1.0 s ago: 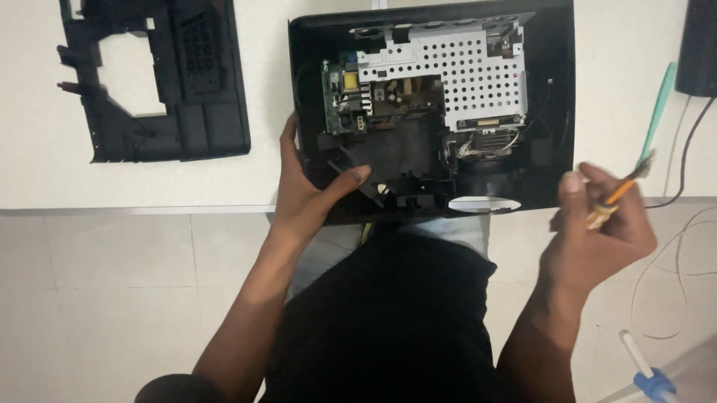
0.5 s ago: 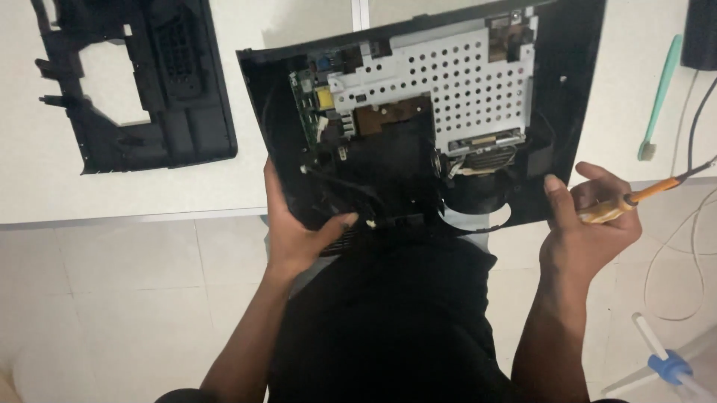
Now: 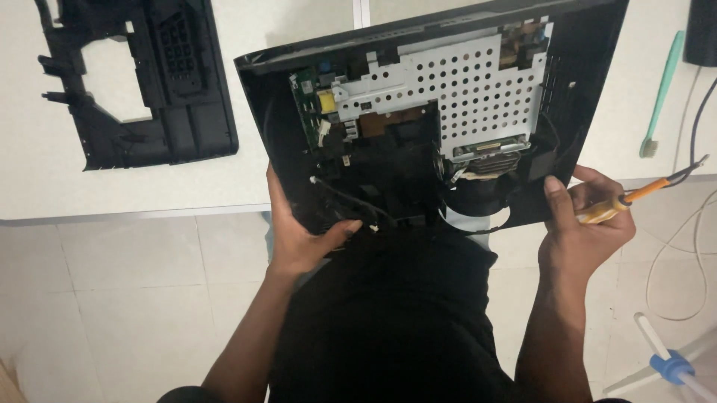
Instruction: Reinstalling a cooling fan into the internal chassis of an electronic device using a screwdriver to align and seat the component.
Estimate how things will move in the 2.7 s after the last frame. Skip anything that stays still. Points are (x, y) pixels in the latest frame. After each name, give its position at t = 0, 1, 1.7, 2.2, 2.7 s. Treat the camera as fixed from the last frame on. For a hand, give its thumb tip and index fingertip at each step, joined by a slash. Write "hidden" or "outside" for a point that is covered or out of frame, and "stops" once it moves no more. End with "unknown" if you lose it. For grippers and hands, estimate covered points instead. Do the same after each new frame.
open black projector chassis: (428, 123) (432, 132) (429, 153) (438, 151) (438, 151)
orange and yellow screwdriver: (632, 198) (633, 215) (619, 231) (617, 232) (551, 285)
left hand: (355, 220)/(283, 146) (356, 227)/(284, 159) (351, 248)/(291, 175) (281, 218)/(263, 179) (273, 246)/(284, 233)
right hand: (551, 178)/(576, 173) (561, 190)/(584, 183) (560, 202)/(576, 201) (567, 204)/(587, 203) (512, 255)/(529, 251)

